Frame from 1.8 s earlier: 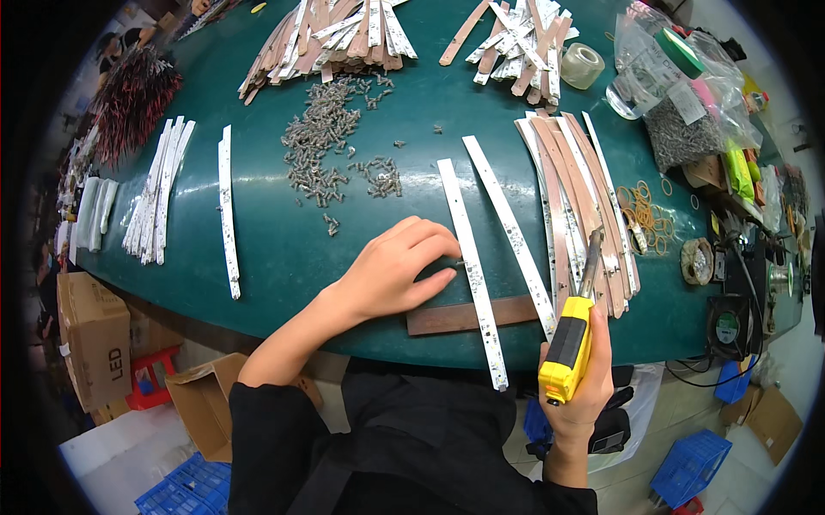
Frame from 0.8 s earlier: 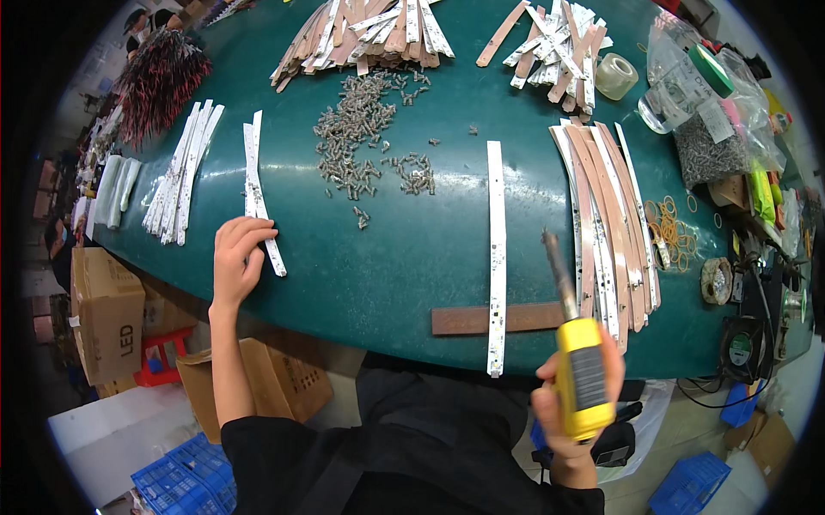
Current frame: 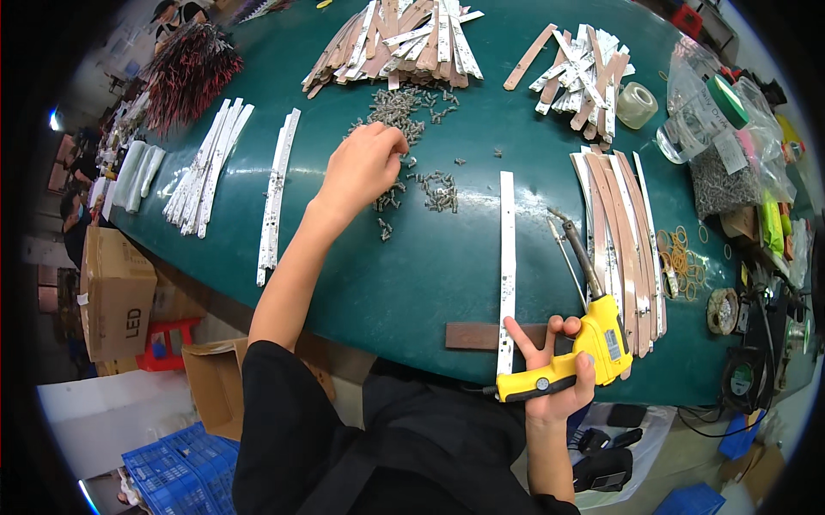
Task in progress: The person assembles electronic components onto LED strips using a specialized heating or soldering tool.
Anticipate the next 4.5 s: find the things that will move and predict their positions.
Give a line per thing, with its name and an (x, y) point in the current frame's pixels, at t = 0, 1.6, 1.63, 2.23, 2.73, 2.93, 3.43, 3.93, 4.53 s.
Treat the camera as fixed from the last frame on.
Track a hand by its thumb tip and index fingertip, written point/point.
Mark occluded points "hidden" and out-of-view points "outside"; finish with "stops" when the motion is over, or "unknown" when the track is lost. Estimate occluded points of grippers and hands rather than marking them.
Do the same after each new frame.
yellow soldering gun: (598, 332) (600, 332) (600, 333) (601, 332) (614, 370) (614, 370) (595, 366) (589, 362) (649, 384)
left hand: (394, 153)/(396, 148) (490, 271)/(497, 264) (490, 272)/(497, 265) (484, 279)/(500, 268) (494, 276)/(501, 267) stops
right hand: (581, 360)/(582, 315) (576, 358)/(577, 315) (576, 357)/(577, 314) (575, 359)/(574, 319) (587, 399)/(608, 337) (583, 400)/(611, 336) (561, 399)/(596, 334) (556, 391)/(592, 325) (606, 409)/(659, 346)

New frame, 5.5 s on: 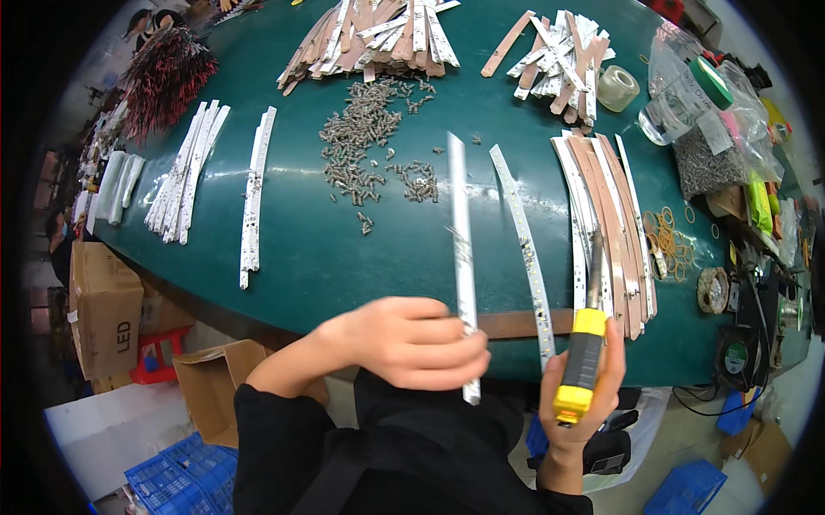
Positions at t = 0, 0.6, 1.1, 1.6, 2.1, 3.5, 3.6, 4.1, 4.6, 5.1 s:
yellow soldering gun: (584, 350) (605, 320) (591, 313) (603, 320) (591, 309) (578, 346) (574, 343) (573, 344) (667, 360) (642, 348)
white LED strip: (463, 261) (266, 183) (272, 191) stops
white LED strip: (526, 245) (490, 255) (490, 259) (488, 273) stops
left hand: (457, 347)/(472, 348) (294, 224)/(309, 211) (391, 153)/(385, 148) (456, 230)/(460, 224) (468, 260)/(472, 251) (469, 264)/(471, 251) (468, 264)/(472, 252) (470, 262)/(471, 253) (462, 262)/(466, 251) (474, 348)/(496, 345)
right hand: (562, 357)/(614, 319) (569, 359)/(574, 293) (571, 337)/(577, 285) (571, 360)/(571, 303) (562, 337)/(568, 283) (545, 383)/(571, 316) (542, 383)/(566, 315) (541, 381)/(565, 314) (628, 367)/(686, 332) (619, 358)/(669, 325)

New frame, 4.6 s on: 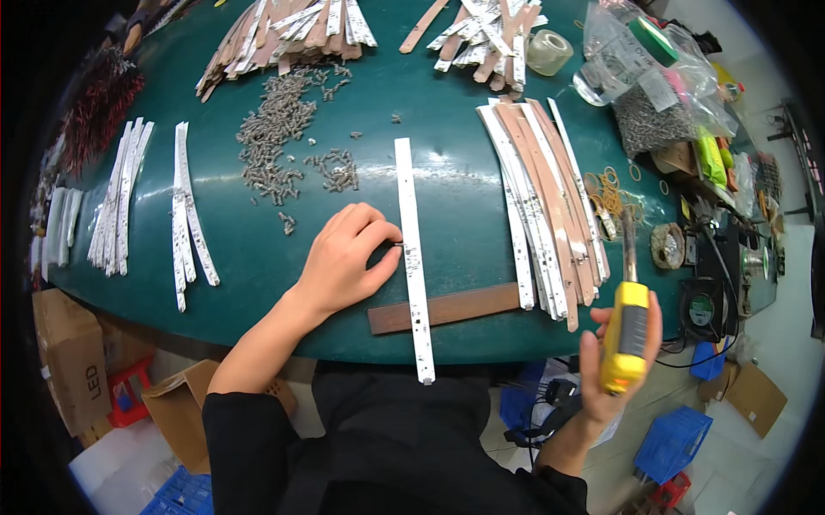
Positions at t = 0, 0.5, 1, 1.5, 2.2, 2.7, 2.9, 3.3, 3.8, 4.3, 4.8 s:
yellow soldering gun: (628, 324) (599, 314) (644, 331) (478, 345) (539, 297) (529, 329) (554, 326) (529, 293) (524, 292) stops
white LED strip: (414, 261) (420, 259) (282, 171) (204, 176) (206, 186) stops
white LED strip: hidden hidden (553, 207) (414, 240) (401, 246) (406, 260) (411, 264) stops
left hand: (392, 249)/(394, 238) (418, 338)/(440, 332) (290, 255)/(305, 243) (203, 238)/(216, 219) (317, 139)/(317, 132) (398, 254)/(409, 245) (405, 263)/(419, 253) (395, 257)/(399, 245) stops
right hand: (586, 336)/(644, 294) (576, 326)/(624, 288) (606, 336)/(661, 309) (464, 366)/(510, 311) (513, 329)/(510, 273) (502, 365)/(510, 296) (524, 372)/(528, 295) (514, 334)/(498, 288) (504, 329)/(488, 286) (496, 326)/(494, 269) (496, 327)/(490, 269)

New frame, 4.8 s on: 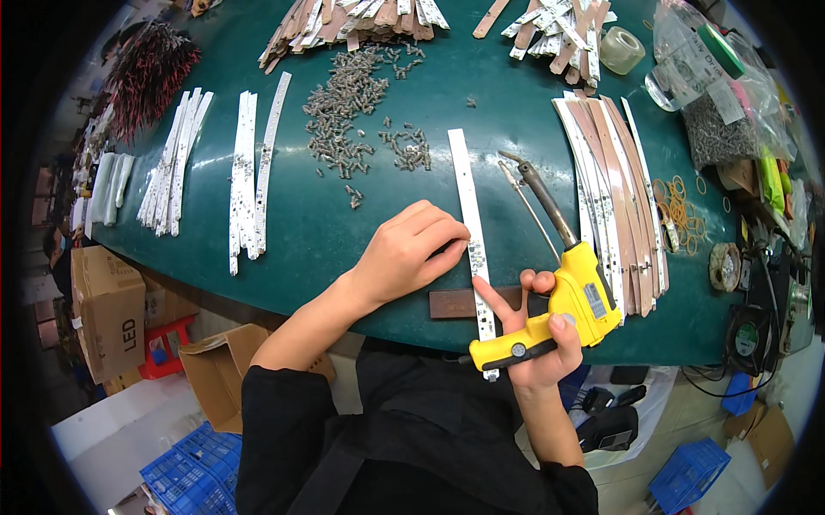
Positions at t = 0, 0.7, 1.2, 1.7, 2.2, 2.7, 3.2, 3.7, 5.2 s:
yellow soldering gun: (581, 290) (587, 297) (594, 338) (584, 332) (626, 350) (639, 324) (677, 331) (697, 314) (538, 339)
white LED strip: (476, 254) (478, 254) (488, 254) (488, 254) (488, 254) (488, 254) (484, 251) (285, 171) (257, 186)
white LED strip: hidden hidden hidden hidden hidden hidden hidden (650, 213) (521, 222)
left hand: (457, 243)/(462, 236) (458, 247)/(467, 239) (465, 244)/(469, 231) (468, 243)/(469, 234) (469, 243)/(470, 235) (458, 242)/(466, 230) (483, 347)/(502, 341) (303, 224)/(327, 205) (420, 130)/(426, 121)
right hand: (552, 325)/(553, 264) (559, 335)/(564, 274) (561, 375)/(593, 295) (551, 372)/(577, 296) (590, 382)/(630, 303) (621, 327)/(670, 304) (648, 326)/(702, 313) (673, 302)/(728, 302) (517, 344)/(575, 308)

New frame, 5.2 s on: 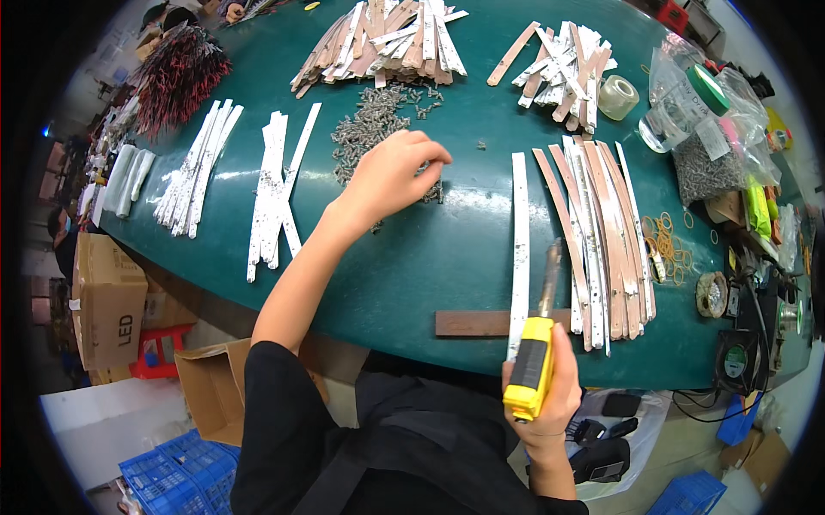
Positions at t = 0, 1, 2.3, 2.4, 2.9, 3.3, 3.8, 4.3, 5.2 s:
yellow soldering gun: (532, 355) (582, 308) (614, 335) (615, 339) (639, 356) (602, 338) (561, 345) (572, 301) (577, 304)
white LED strip: (521, 254) (495, 263) (465, 270) (465, 270) (495, 282) (483, 278) (485, 275) (485, 275) (483, 285)
small dark capacitor: hidden hidden hidden hidden hidden hidden (508, 362) (450, 271) hidden
left hand: (437, 167)/(443, 160) (432, 180)/(438, 175) (386, 209)/(396, 194) (404, 232)/(424, 213) (481, 297)/(509, 293) (471, 296)/(500, 286) (500, 371)/(508, 344) (446, 276)/(455, 265) (466, 275)/(475, 267)
right hand: (513, 361)/(566, 326) (560, 333)/(559, 289) (569, 354)/(594, 309) (574, 358)/(601, 313) (596, 374)/(625, 326) (552, 362)/(576, 314) (505, 365)/(574, 303) (553, 333)/(543, 294) (550, 332)/(552, 286)

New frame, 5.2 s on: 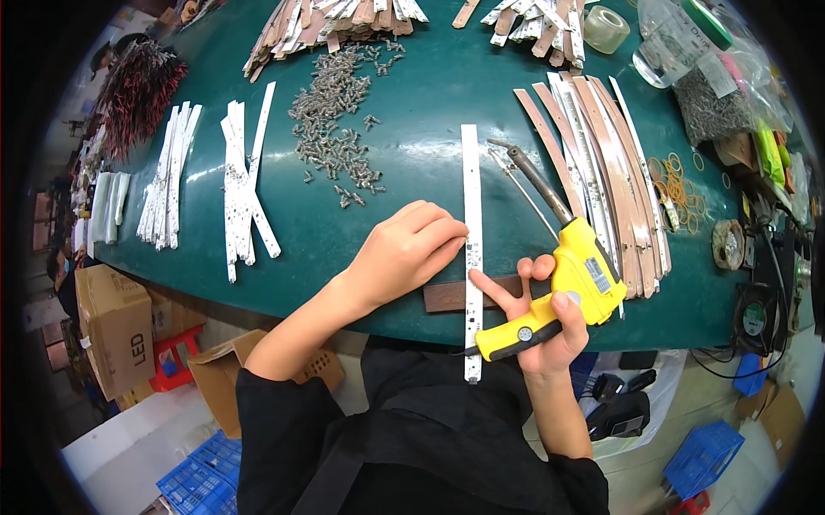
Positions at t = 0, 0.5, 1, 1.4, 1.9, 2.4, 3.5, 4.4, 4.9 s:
yellow soldering gun: (584, 265) (585, 264) (601, 332) (587, 327) (588, 327) (591, 326) (658, 310) (589, 299) (583, 264)
white LED strip: (473, 251) (476, 251) (486, 250) (484, 250) (484, 250) (484, 250) (484, 250) (244, 182) (239, 174)
white LED strip: hidden hidden hidden hidden hidden hidden (582, 196) (470, 213) (465, 208)
left hand: (454, 240)/(463, 230) (450, 247)/(464, 233) (460, 249)/(463, 233) (461, 245)/(459, 237) (459, 244)/(460, 235) (459, 244)/(459, 235) (469, 284)/(484, 275) (251, 224)/(261, 209) (280, 191)/(280, 181)
right hand: (555, 300)/(553, 245) (555, 300)/(553, 246) (569, 369)/(593, 290) (556, 370)/(580, 291) (556, 371)/(577, 290) (561, 373)/(585, 288) (624, 311)/(683, 281) (539, 340)/(573, 261) (560, 298)/(550, 238)

